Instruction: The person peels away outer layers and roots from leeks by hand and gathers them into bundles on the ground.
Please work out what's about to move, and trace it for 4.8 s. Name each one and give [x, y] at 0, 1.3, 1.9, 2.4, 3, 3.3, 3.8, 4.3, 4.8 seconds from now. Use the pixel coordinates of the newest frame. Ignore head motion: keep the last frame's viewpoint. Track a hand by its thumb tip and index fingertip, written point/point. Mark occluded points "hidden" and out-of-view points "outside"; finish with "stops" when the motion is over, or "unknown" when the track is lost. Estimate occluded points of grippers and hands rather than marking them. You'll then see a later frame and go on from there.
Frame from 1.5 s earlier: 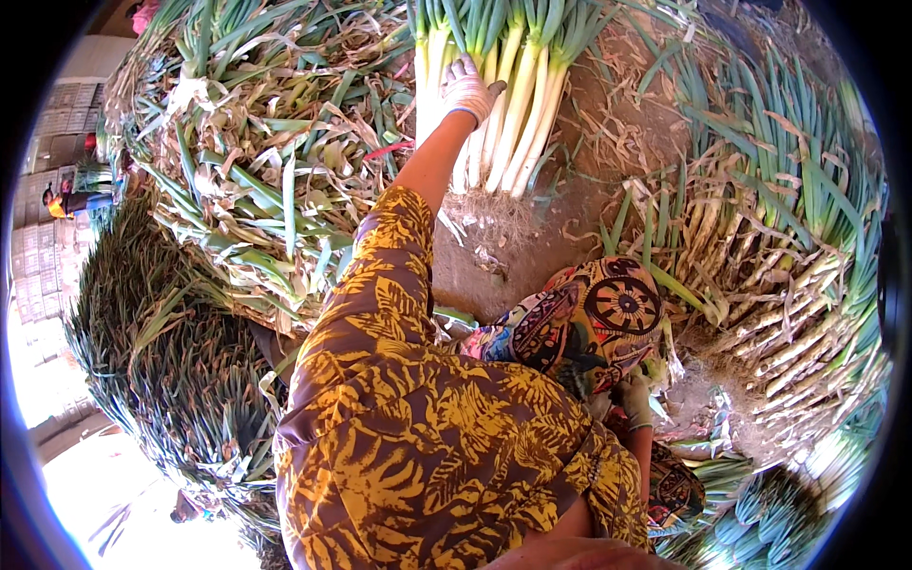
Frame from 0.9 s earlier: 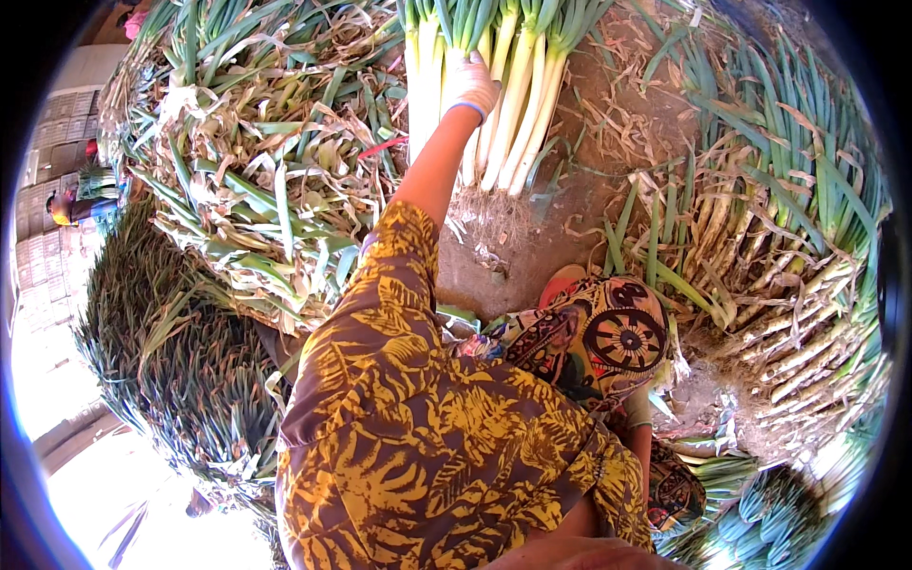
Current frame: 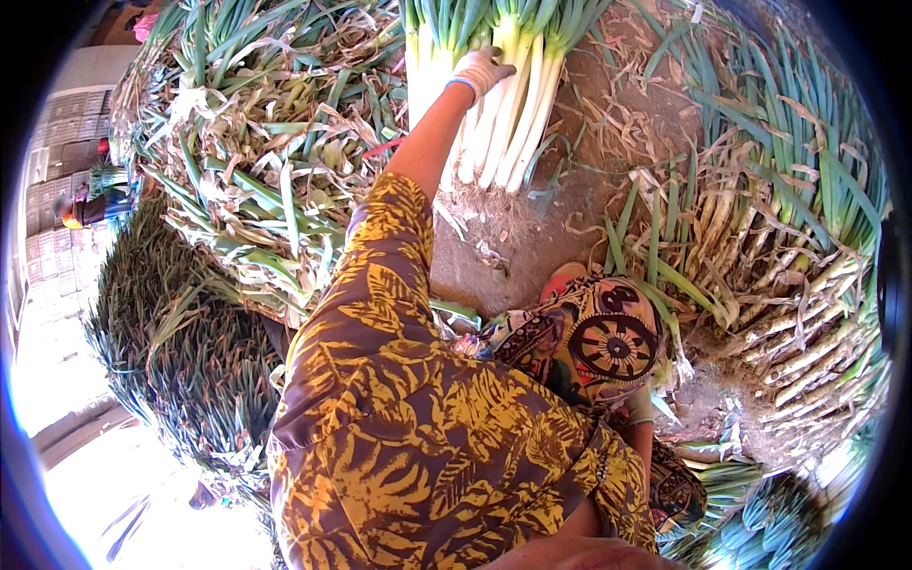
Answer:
peeled white leek: hidden hidden hidden hidden [403, 66] [424, 63] [438, 48] [447, 46] hidden
left hand: [507, 68]/[491, 51] [497, 96]/[471, 83] [506, 102]/[488, 88] [505, 114]/[484, 97] [428, 111]/[423, 113] [434, 104]/[420, 92] [458, 103]/[439, 90] [466, 80]/[431, 67] [470, 83]/[440, 62]
right hand: [618, 376]/[623, 364] [617, 368]/[622, 358] [617, 363]/[621, 353] [628, 358]/[632, 349] [640, 366]/[643, 357] [644, 368]/[646, 359] [642, 369]/[645, 360] [642, 374]/[646, 365] [638, 394]/[642, 386]

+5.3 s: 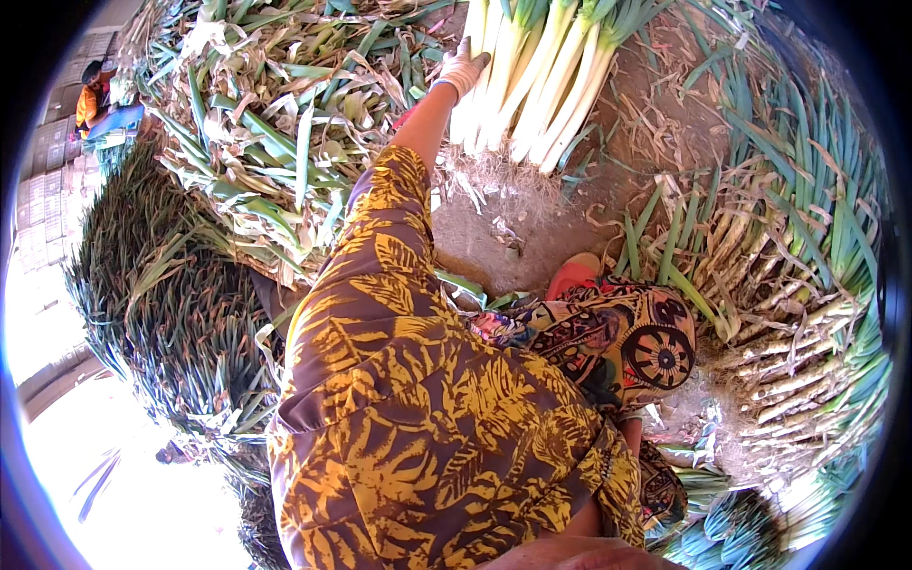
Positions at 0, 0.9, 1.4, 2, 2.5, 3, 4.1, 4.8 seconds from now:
thick leek with green leaves: hidden hidden hidden [815, 334] [824, 319] [784, 301] [781, 230] [794, 239]
left hand: [492, 57]/[465, 37] [499, 109]/[476, 92] [524, 184]/[537, 167] [757, 319]/[756, 302] [804, 280]/[801, 264] [812, 283]/[810, 279] [803, 196]/[804, 192] [802, 221]/[808, 226]
right hand: [613, 403]/[618, 396] [617, 368]/[622, 362] [612, 355]/[620, 347] [756, 347]/[766, 346] [753, 339]/[759, 337] [785, 314]/[788, 313] [673, 354]/[680, 337] [692, 345]/[696, 343]

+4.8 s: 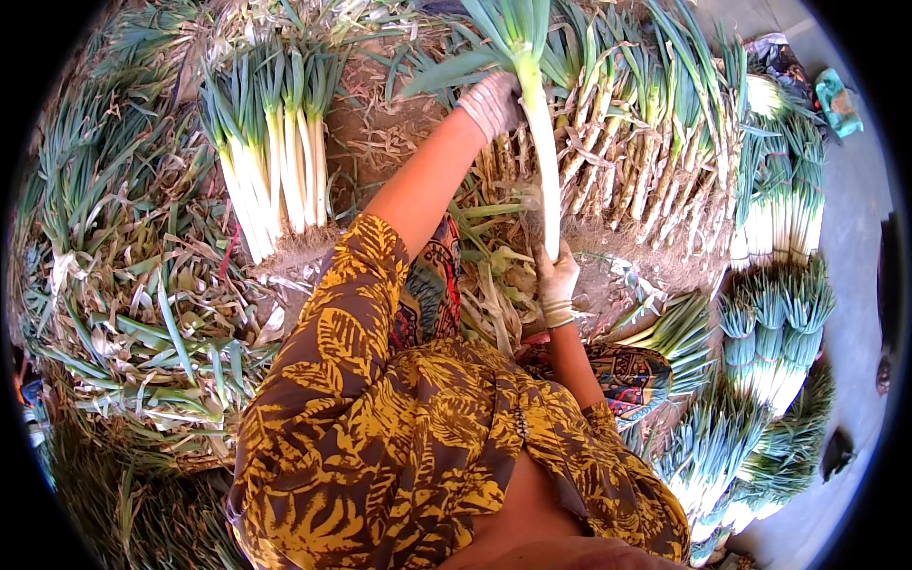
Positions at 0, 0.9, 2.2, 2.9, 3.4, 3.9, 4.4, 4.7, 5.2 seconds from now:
thick leek with green leaves: [534, 97] [569, 43] [455, 99] [471, 97] [460, 102] [503, 145] [511, 167] [513, 171] [506, 173]
left hand: [527, 78]/[537, 76] [533, 32]/[564, 55] [429, 46]/[447, 51] [431, 28]/[450, 33] [434, 22]/[454, 26] [492, 30]/[505, 45] [522, 35]/[530, 52] stops
right hand: [537, 246]/[543, 242] [560, 209]/[547, 217] [514, 252]/[522, 250] [510, 214]/[503, 192] [536, 298]/[529, 298] [499, 240]/[492, 229] [504, 251]/[489, 242] [503, 258]/[488, 246] [500, 263]/[488, 246]

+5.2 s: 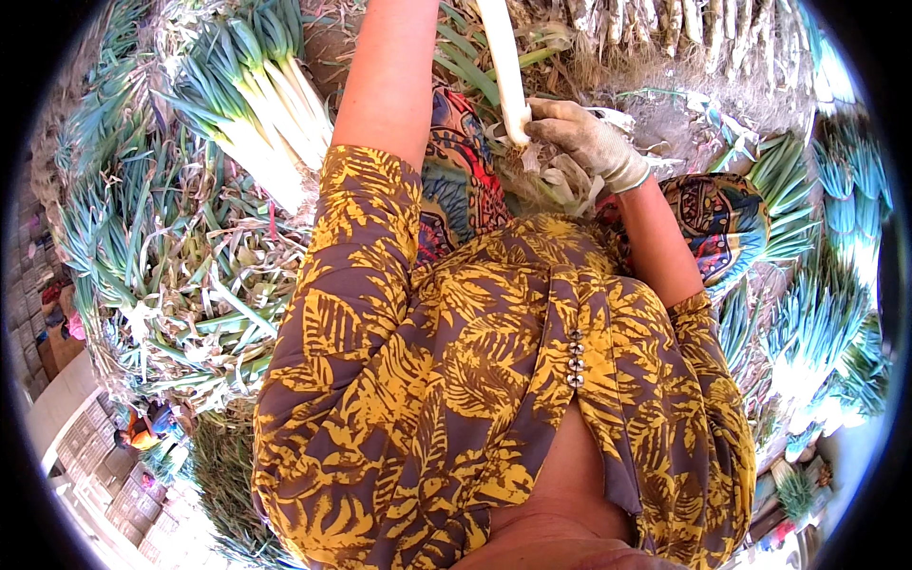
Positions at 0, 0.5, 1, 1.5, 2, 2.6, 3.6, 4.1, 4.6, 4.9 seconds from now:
thick leek with green leaves: [494, 17] [483, 17] [469, 19] [459, 20] [457, 21] [455, 20] outside [457, 1] [447, 1] outside
right hand: [530, 127]/[513, 109] [531, 136]/[508, 120] [528, 143]/[511, 122] [527, 152]/[504, 126] [525, 151]/[495, 127] [515, 144]/[492, 127] [522, 147]/[502, 123] [521, 149]/[502, 138] [530, 143]/[521, 131] [540, 192]/[538, 177]

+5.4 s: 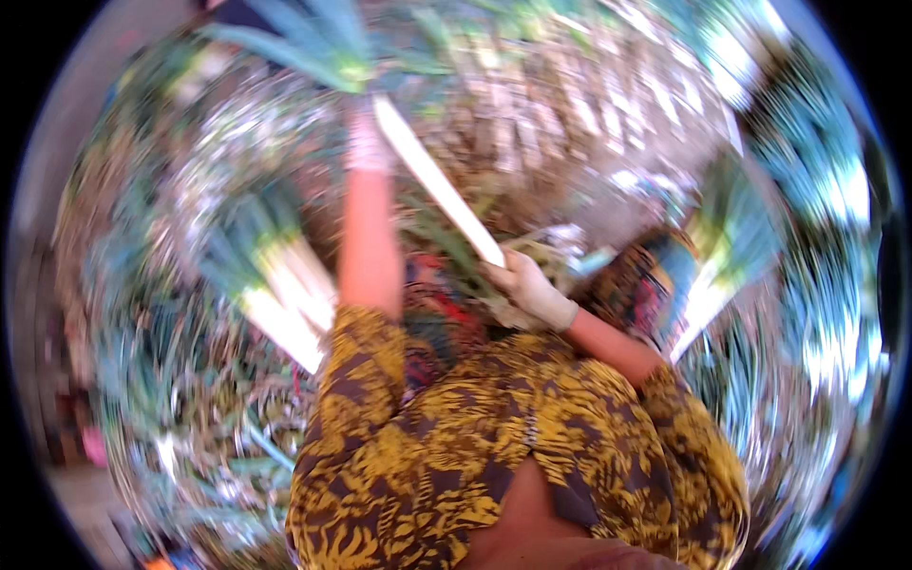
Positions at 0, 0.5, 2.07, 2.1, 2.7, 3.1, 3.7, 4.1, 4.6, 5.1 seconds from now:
thick leek with green leaves: [390, 120] [746, 134] hidden hidden hidden hidden hidden hidden hidden hidden
slender leek with green leaves: hidden hidden [518, 8] [508, 11] [405, 136] [340, 139] [322, 109] [266, 44] [303, 119] [293, 126]
left hand: [367, 86]/[384, 86] [443, 125]/[450, 116] [465, 129]/[462, 124] [461, 126]/[459, 121] [366, 99]/[384, 94] [301, 121]/[321, 108] [340, 107]/[352, 105] [479, 202]/[478, 197] [311, 116]/[331, 103] [292, 122]/[309, 110]
right hand: [480, 269]/[478, 261] [708, 267]/[712, 262] [547, 80]/[546, 82] [534, 100]/[535, 101] [416, 155]/[427, 139] [421, 211]/[433, 209] [452, 191]/[454, 201] [418, 107]/[418, 117] [393, 187]/[407, 135] [491, 275]/[493, 270]

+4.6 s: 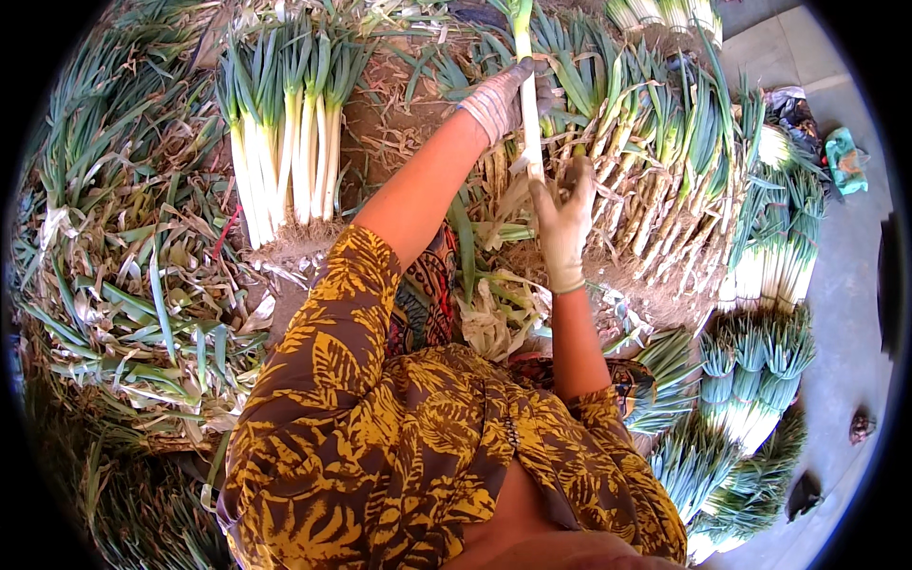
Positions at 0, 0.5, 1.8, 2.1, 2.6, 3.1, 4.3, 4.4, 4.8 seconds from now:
slender leek with green leaves: [524, 54] [504, 45] [498, 48] [534, 76] [376, 12] [255, 127] [315, 108] stops
left hand: [528, 59]/[544, 68] [509, 43]/[522, 49] [507, 60]/[504, 57] [567, 138]/[564, 121] [359, 61]/[369, 46] [267, 179]/[257, 172] [320, 176]/[304, 176] stops
right hand: [534, 179]/[577, 158] [510, 296]/[511, 293] [517, 232]/[551, 201] [535, 200]/[541, 194] [521, 290]/[520, 285] [504, 307]/[504, 303] [492, 317]/[493, 316] [492, 319]/[492, 317] [486, 322]/[486, 319]

